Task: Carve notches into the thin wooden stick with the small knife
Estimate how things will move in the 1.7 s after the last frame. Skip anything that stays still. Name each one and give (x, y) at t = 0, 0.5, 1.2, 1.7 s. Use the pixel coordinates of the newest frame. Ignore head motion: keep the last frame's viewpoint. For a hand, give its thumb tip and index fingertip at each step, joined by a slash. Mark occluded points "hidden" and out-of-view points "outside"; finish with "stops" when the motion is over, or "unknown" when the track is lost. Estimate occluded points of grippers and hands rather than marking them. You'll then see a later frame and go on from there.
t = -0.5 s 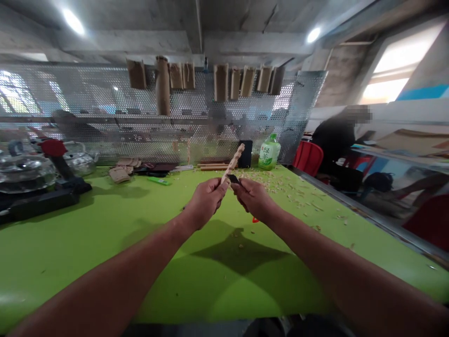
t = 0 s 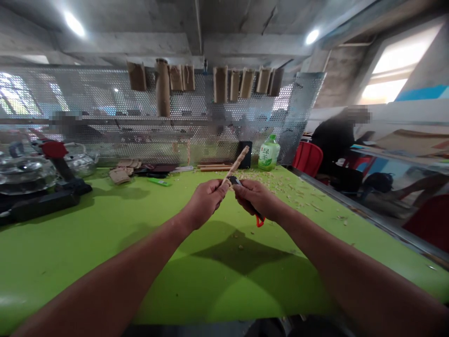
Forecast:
left hand: (231, 185)/(230, 192) (225, 182)/(226, 184) (231, 186)/(223, 191) (231, 189)/(218, 193)
right hand: (232, 186)/(239, 198) (232, 188)/(230, 188) (230, 187)/(238, 196) (229, 191)/(234, 197)

